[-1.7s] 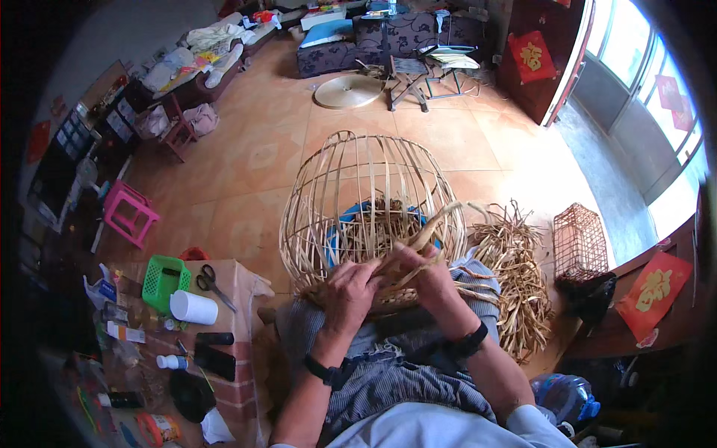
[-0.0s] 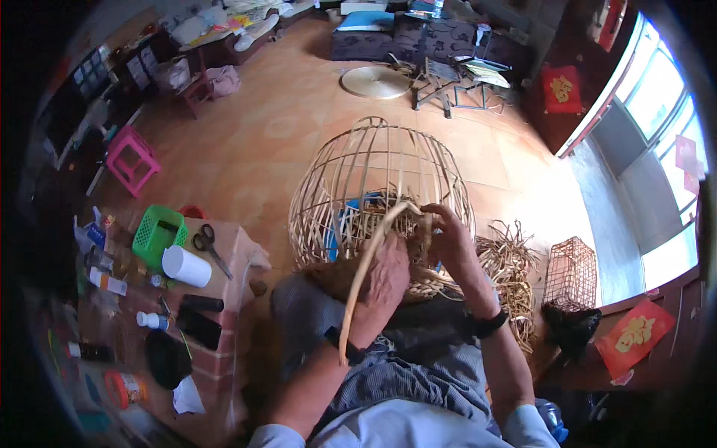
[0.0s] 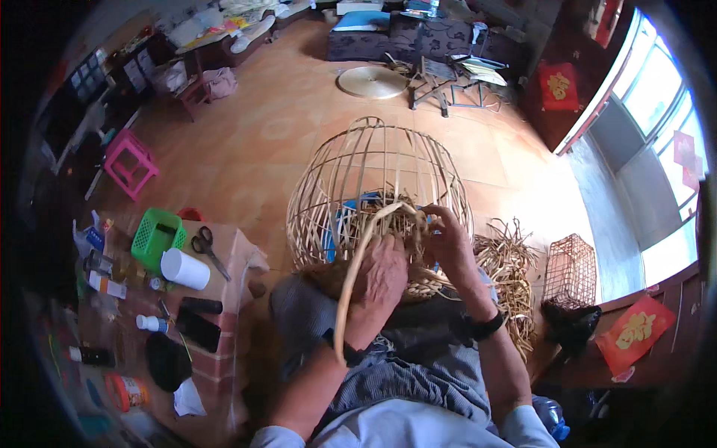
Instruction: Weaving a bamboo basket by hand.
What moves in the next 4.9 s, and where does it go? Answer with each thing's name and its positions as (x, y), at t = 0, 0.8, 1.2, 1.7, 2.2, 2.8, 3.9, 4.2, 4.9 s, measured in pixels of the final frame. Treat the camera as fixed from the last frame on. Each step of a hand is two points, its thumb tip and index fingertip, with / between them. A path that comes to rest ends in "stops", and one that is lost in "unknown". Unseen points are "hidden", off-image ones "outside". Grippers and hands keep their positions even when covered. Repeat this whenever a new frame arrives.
round bamboo basket frame: (379, 207) (388, 210) (388, 215) (386, 214) (391, 213) (393, 211) (385, 212) stops
bunch of dried weaving strands: (394, 218) (405, 249) (411, 259) (418, 264) (411, 256) (435, 279) (408, 256) (402, 261) (398, 268)
left hand: (399, 252)/(395, 249) (378, 262)/(377, 247) (316, 255)/(318, 245) (324, 273)/(327, 263) (393, 263)/(389, 255) (394, 258)/(386, 256) (389, 261)/(388, 260) (382, 260)/(384, 252) (380, 270)/(382, 260)
right hand: (421, 237)/(423, 214) (420, 269)/(427, 260) (460, 267)/(453, 272) (443, 272)/(438, 283) (429, 261)/(435, 259) (508, 271)/(528, 266) (402, 255)/(405, 252) (407, 251)/(413, 245) (404, 258)/(414, 253)

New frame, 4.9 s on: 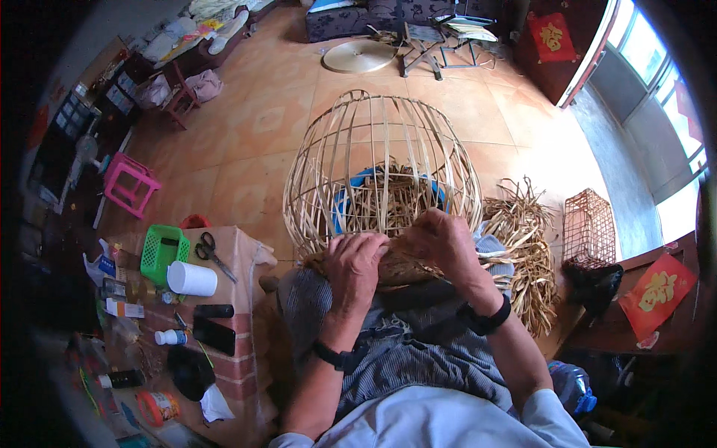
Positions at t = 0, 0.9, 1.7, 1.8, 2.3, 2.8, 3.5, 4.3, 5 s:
bunch of dried weaving strands: (403, 246) (412, 251) (421, 249) (420, 248) (439, 252) (448, 253) (435, 218) (427, 177) (423, 182)
left hand: (385, 251)/(385, 241) (362, 249)/(383, 226) (390, 251)/(412, 233) (390, 251)/(412, 232) (391, 248)/(409, 235) (406, 257)/(407, 238) (412, 249)/(403, 233) (420, 231)/(410, 232) (419, 233)/(412, 234)
right hand: (409, 236)/(419, 229) (418, 251)/(432, 248) (421, 253)/(431, 246) (422, 251)/(433, 241) (415, 279)/(422, 273) (489, 249)/(471, 270) (439, 206)/(433, 214) (423, 201)/(425, 200) (418, 205)/(423, 204)

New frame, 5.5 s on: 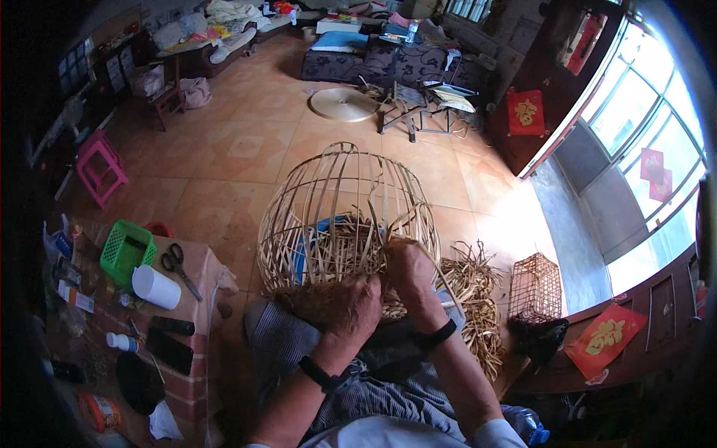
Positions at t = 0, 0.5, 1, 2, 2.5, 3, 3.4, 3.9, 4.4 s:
round bamboo basket frame: (350, 233) (353, 236) (368, 240) (376, 233) (374, 237) (357, 235) (355, 237) (356, 239) (351, 244)
bunch of dried weaving strands: (394, 237) (393, 247) (382, 279) (384, 277) (352, 282) (347, 277) (344, 289) (357, 309) (362, 315)
left hand: (378, 288)/(371, 288) (373, 286)/(369, 288) (371, 287)/(367, 286) (382, 288)/(374, 284) (340, 289)/(334, 289) (319, 287)/(321, 281) (322, 288)/(325, 282) (321, 288)/(333, 280) (315, 288)/(328, 281)
right hand: (387, 250)/(389, 252) (391, 267)/(397, 251) (391, 296)/(398, 293) (385, 280)/(387, 280) (357, 290)/(365, 287) (376, 278)/(371, 284) (348, 307)/(360, 303) (392, 283)/(381, 300) (428, 307)/(415, 319)

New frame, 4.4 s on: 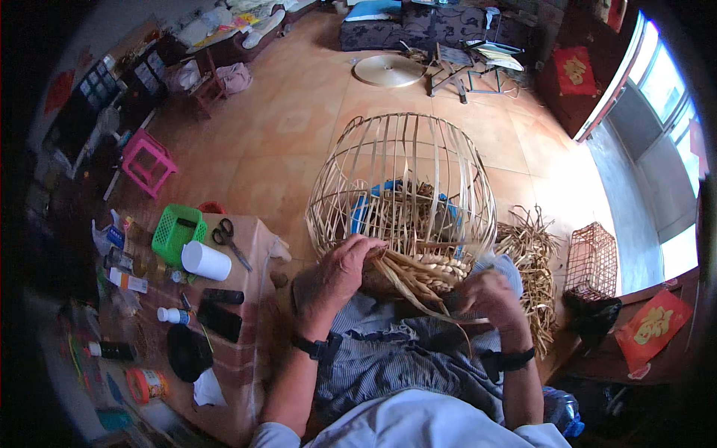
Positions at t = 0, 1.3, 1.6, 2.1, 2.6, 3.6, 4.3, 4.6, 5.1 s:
round bamboo basket frame: (401, 205) (397, 201) (408, 202) (420, 203) (413, 199) (402, 203) (408, 203) (410, 198) (414, 198)
bunch of dried weaving strands: (412, 280) (419, 263) (416, 278) (370, 270) (403, 251) (407, 231) (369, 279) (370, 273) (365, 275)
left hand: (365, 251)/(379, 244) (382, 266)/(382, 247) (372, 262)/(375, 247) (349, 258)/(343, 253) (373, 252)/(376, 252) (377, 280)/(382, 251) (370, 259)/(377, 235) (372, 251)/(378, 232) (371, 255)/(383, 238)
right hand: (481, 274)/(467, 286) (429, 250)/(392, 267) (393, 250)/(399, 239) (373, 273)/(375, 257) (376, 265)/(380, 250) (385, 247)/(378, 240) (384, 258)/(392, 247) (380, 257)/(385, 246) (387, 256)/(395, 249)

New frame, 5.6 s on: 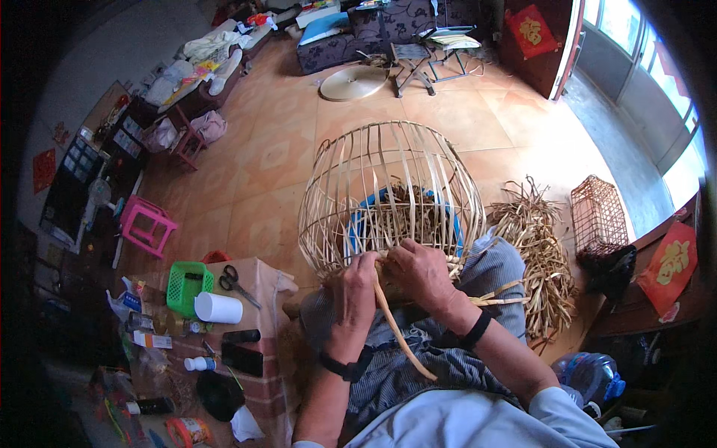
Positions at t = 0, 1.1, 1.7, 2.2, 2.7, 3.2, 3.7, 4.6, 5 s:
round bamboo basket frame: (392, 207) (390, 206) (385, 209) (378, 212) (380, 210) (375, 216) (374, 217) (367, 216) (375, 213)
bunch of dried weaving strands: (380, 291) (364, 286) (362, 281) (373, 267) (364, 262) (391, 257) (376, 256) (413, 260) (411, 280)
left hand: (373, 269)/(376, 256) (377, 265)/(375, 260) (373, 258)/(367, 253) (380, 258)/(370, 259) (378, 257)/(371, 258) (316, 271)/(311, 266) (341, 274)/(333, 262) (354, 276)/(358, 263) (371, 271)/(379, 254)
right hand: (389, 267)/(396, 261) (397, 266)/(399, 259) (401, 263)/(407, 257) (411, 283)/(419, 270) (392, 271)/(403, 258) (419, 252)/(428, 250) (415, 276)/(433, 266) (482, 245)/(471, 257) (466, 289)/(467, 292)

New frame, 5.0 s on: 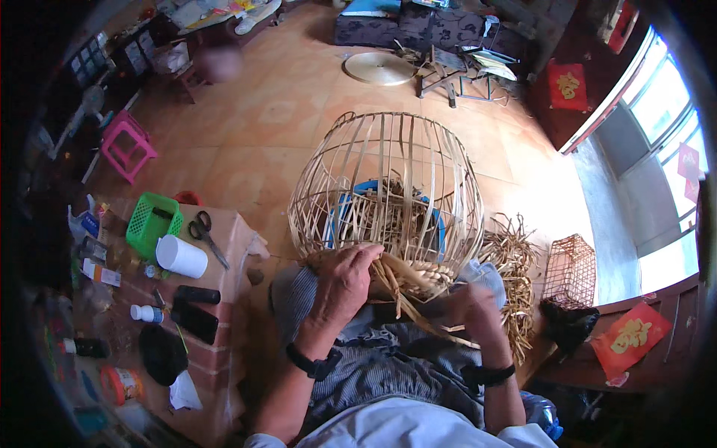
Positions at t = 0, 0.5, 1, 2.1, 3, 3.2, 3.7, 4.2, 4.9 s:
bunch of dried weaving strands: (403, 282) (402, 282) (400, 284) (431, 285) (408, 278) (412, 258) (412, 221) (392, 199) (394, 213)
left hand: (365, 262)/(378, 247) (367, 258)/(383, 246) (367, 255)/(383, 249) (366, 274)/(375, 256) (376, 269)/(380, 254) (381, 262)/(379, 251) (374, 267)/(381, 233) (388, 269)/(389, 230) (384, 254)/(383, 236)
right hand: (454, 305)/(450, 308) (404, 309)/(413, 307) (402, 272)/(414, 265) (380, 287)/(382, 267) (435, 295)/(414, 301) (518, 261)/(501, 258) (405, 217)/(401, 223) (394, 213)/(399, 216) (394, 238)/(410, 215)

